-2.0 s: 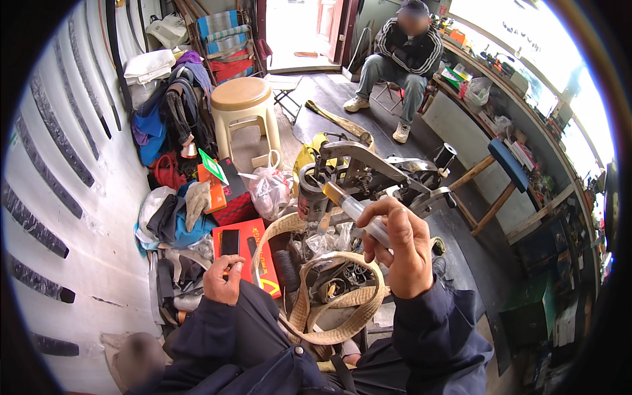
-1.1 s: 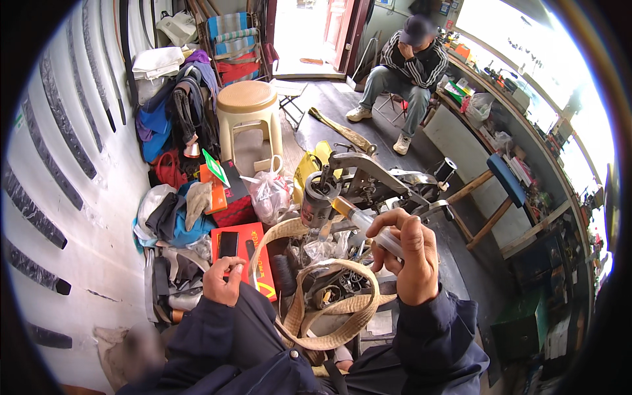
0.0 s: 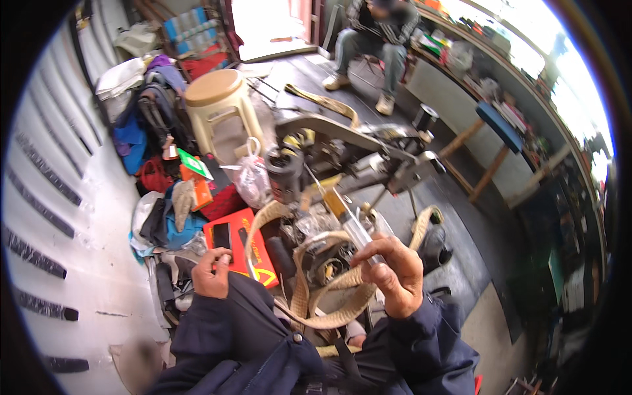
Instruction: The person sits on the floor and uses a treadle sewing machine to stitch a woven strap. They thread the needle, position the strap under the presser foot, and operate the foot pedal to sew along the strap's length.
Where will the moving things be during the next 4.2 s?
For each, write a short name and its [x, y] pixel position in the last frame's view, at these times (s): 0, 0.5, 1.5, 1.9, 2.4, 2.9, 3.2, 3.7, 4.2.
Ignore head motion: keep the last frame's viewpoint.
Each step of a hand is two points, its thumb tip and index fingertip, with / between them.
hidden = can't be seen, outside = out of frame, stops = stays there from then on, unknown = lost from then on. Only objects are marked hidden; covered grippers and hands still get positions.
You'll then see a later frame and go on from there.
oil syringe with needle: [351, 225] [431, 246] [398, 239] [417, 236] [423, 215] [427, 330] [388, 357] [401, 342] hidden
left hand: [224, 257]/[227, 253] [228, 255]/[230, 252] [249, 250]/[249, 250] [251, 252]/[252, 251] [263, 250]/[263, 247] [252, 254]/[254, 250] [265, 258]/[264, 256] [294, 283]/[293, 280] [297, 282]/[296, 276]
right hand: [376, 271]/[359, 259] [418, 263]/[427, 257] [394, 245]/[401, 240] [409, 236]/[414, 236] [421, 224]/[425, 219] [416, 335]/[424, 333] [378, 359]/[383, 361] [393, 344]/[397, 347] [406, 338]/[410, 341]

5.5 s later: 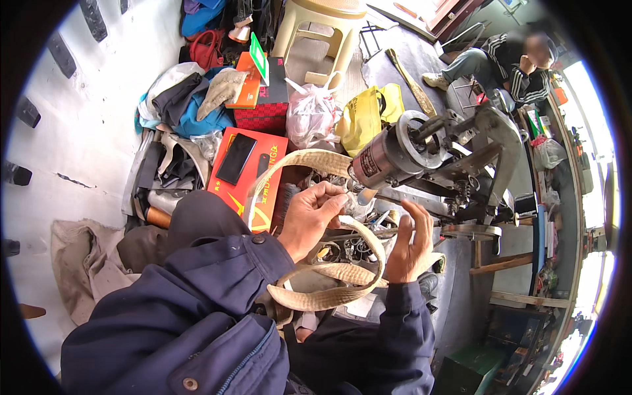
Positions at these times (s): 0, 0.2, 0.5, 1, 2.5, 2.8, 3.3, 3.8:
left hand: [344, 197]/[346, 199] [350, 200]/[352, 203] [357, 201]/[360, 205] [352, 200]/[356, 206] [328, 195]/[329, 195] [343, 184]/[332, 175] [319, 141]/[313, 140] [252, 210]/[237, 199]
right hand: [406, 216]/[406, 204] [398, 193]/[396, 192] [389, 188]/[387, 194] [376, 183]/[371, 196] [381, 242]/[389, 245] [400, 249]/[397, 265] [403, 248]/[404, 237] [361, 252]/[366, 233]

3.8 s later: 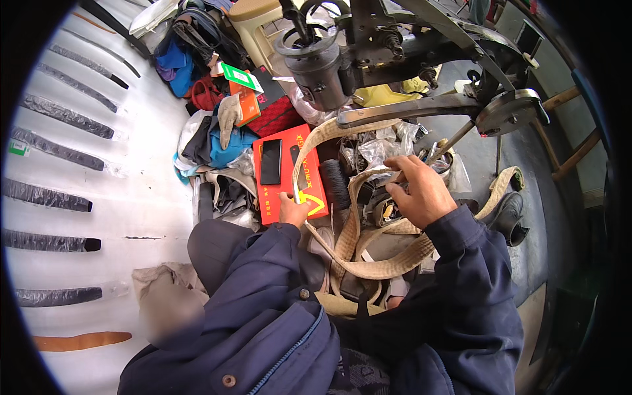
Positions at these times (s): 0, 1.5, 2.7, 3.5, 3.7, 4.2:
beige woven strap: [375, 270] [339, 209] [327, 190] [329, 190] [340, 194] [345, 185]
left hand: [307, 199]/[291, 196] [318, 156]/[326, 151] [310, 135]/[313, 116] [312, 134]/[319, 118] [328, 135]/[331, 117] [333, 114]/[335, 99]
right hand: [397, 188]/[395, 166] [346, 191]/[342, 185] [515, 127]/[509, 125] [538, 106]/[536, 106] [538, 106]/[537, 107] [497, 109]/[490, 114]

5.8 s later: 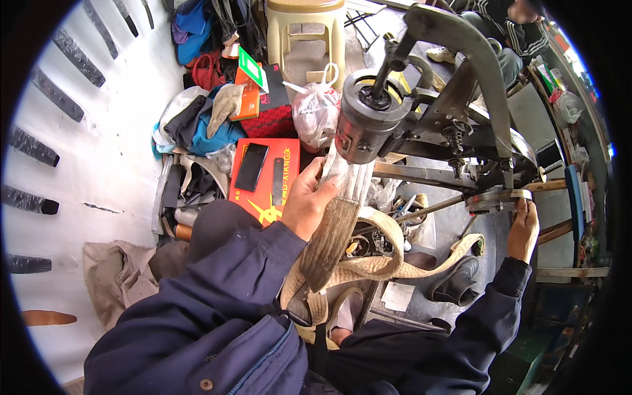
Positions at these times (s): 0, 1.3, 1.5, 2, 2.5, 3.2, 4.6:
left hand: [340, 179]/[345, 160] [336, 173]/[345, 158] [337, 174]/[346, 160] [337, 172]/[343, 157] [338, 169]/[345, 156] [338, 168]/[347, 157] [342, 165]/[350, 155]
right hand: [523, 198]/[520, 204] [525, 206]/[523, 210] [495, 212]/[495, 218] [519, 204]/[519, 206] [521, 205]/[522, 210] [481, 207]/[479, 211] [482, 209]/[481, 217]

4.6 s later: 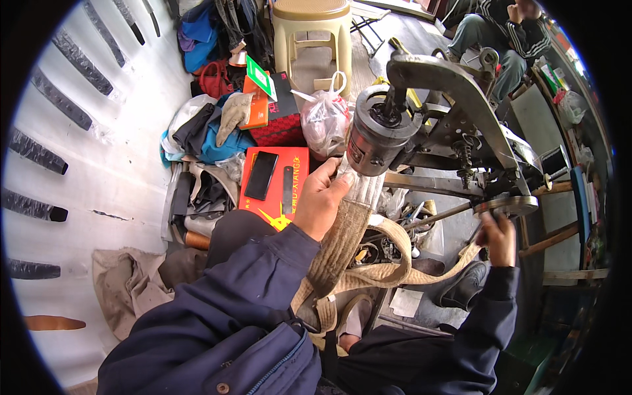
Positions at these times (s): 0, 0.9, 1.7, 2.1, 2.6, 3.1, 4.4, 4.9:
left hand: [352, 175]/[360, 165] [352, 172]/[361, 155] [348, 174]/[357, 165] [350, 190]/[354, 179] [350, 188]/[354, 173] [350, 188]/[354, 170] [352, 182]/[357, 169] [352, 181]/[356, 167]
right hand: [489, 216]/[488, 224] [526, 212]/[524, 217] [525, 212]/[525, 220] [478, 222]/[479, 225] [517, 217]/[517, 222] [521, 213]/[520, 217] [524, 214]/[523, 218] [509, 215]/[508, 217]

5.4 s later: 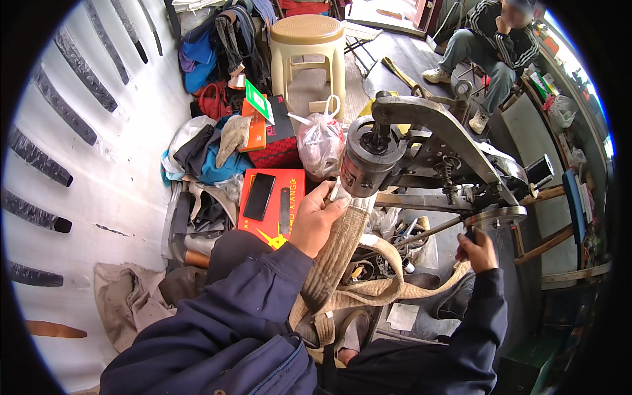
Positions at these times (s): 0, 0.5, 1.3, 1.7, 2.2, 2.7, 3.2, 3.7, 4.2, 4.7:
right hand: [466, 235]/[467, 238] [488, 233]/[489, 236] [477, 236]/[478, 239] [513, 221]/[511, 224] [490, 234]/[491, 234] [513, 220]/[513, 224] [473, 236]/[475, 239] [518, 221]/[517, 226] [463, 237]/[464, 239] [517, 220]/[519, 224]

